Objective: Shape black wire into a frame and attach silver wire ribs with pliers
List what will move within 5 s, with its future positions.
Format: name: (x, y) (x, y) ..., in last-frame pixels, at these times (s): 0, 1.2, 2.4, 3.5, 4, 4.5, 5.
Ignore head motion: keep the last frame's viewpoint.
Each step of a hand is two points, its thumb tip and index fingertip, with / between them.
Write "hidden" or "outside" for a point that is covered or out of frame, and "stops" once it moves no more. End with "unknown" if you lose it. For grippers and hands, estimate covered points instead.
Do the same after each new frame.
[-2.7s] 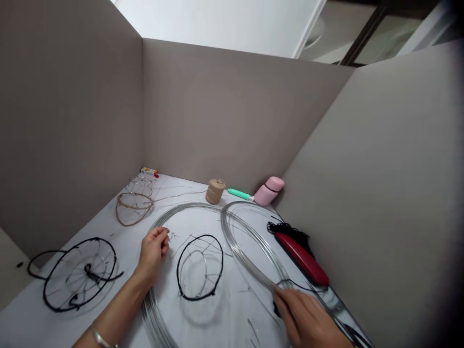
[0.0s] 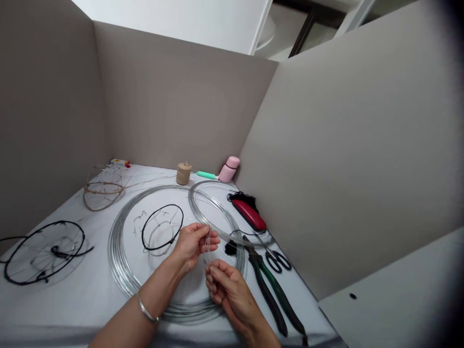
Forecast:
bunch of thin silver wire ribs: (209, 251) (210, 256) hidden (107, 238) (103, 241) (162, 263) (183, 278)
left hand: (210, 227)/(208, 230) (212, 226)/(208, 233) (169, 279)/(177, 283) (107, 225)/(110, 236) (105, 227)/(105, 236) (165, 241)/(164, 248) (186, 257)/(183, 262)
right hand: (209, 265)/(209, 272) (209, 266)/(208, 268) (201, 226)/(201, 230) (156, 211)/(155, 214) (157, 187)/(154, 190) (158, 280)/(160, 288) (181, 300)/(181, 303)

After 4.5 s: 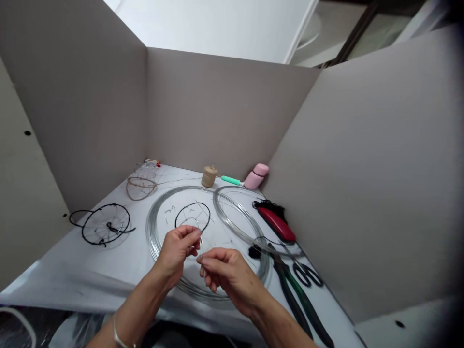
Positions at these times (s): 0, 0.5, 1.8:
bunch of thin silver wire ribs: (201, 246) (218, 262) (226, 261)
left hand: (204, 229)/(200, 236) (222, 245)/(217, 250) (231, 254)/(231, 258)
right hand: (200, 257)/(199, 265) (218, 277)/(216, 281) (225, 271)/(224, 279)

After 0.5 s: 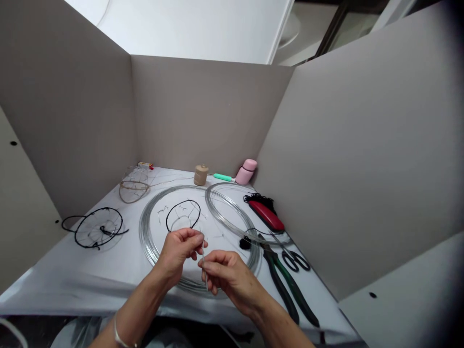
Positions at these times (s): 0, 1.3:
left hand: (206, 235)/(203, 241) (215, 243)/(216, 248)
right hand: (201, 264)/(201, 270) (210, 260)/(210, 268)

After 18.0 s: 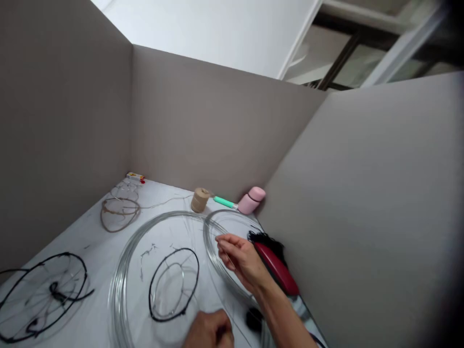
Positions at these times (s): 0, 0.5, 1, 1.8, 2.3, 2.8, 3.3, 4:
left hand: (231, 334)/(230, 343) (240, 344)/outside outside outside (209, 344)/(201, 341) outside outside outside
right hand: (217, 239)/(216, 241) outside outside outside outside outside outside outside

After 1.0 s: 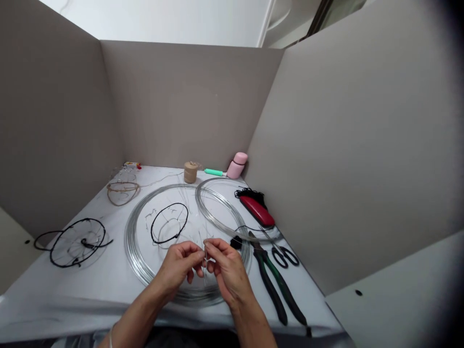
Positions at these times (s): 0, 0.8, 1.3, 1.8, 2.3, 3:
bunch of thin silver wire ribs: (204, 251) (197, 244) (190, 247) (185, 251) (179, 260) (192, 258)
left hand: (207, 251)/(204, 260) (201, 246)/(198, 254) (189, 234)/(187, 239) (186, 247)/(184, 250) (185, 267)/(184, 275) (197, 264)/(195, 273)
right hand: (205, 243)/(205, 244) (205, 243)/(199, 246) (200, 253)/(193, 260) (191, 268)/(191, 278) (182, 297)/(181, 305) (209, 264)/(204, 271)

